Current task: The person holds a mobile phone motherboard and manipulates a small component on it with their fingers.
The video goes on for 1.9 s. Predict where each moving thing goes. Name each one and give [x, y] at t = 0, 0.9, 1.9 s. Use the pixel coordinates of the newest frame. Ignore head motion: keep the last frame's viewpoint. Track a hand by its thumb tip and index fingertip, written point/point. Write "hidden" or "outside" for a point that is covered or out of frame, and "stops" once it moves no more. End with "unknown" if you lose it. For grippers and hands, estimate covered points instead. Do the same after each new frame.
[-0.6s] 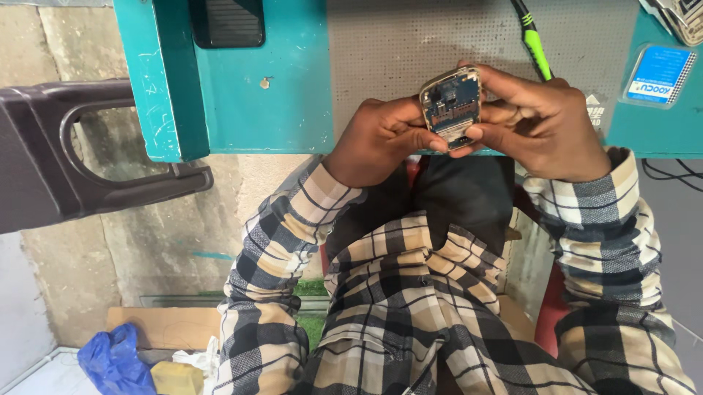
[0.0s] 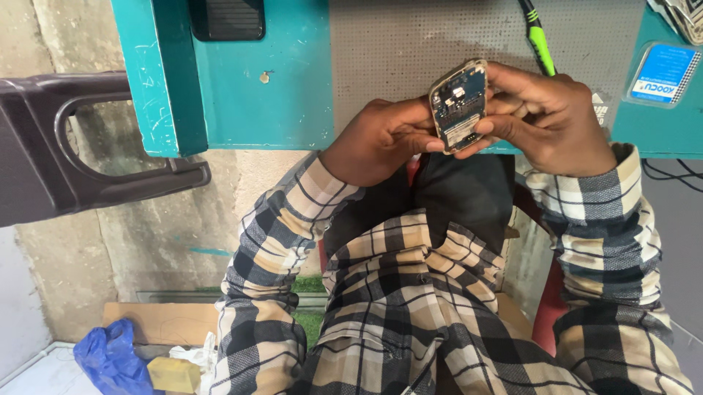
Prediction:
mobile phone motherboard in frame: [460, 105] [448, 81] [448, 85]
left hand: [441, 146]/[453, 121] [445, 130]/[454, 74] [444, 127]/[449, 65]
right hand: [482, 122]/[475, 64] [475, 115]/[480, 93] [465, 130]/[476, 105]

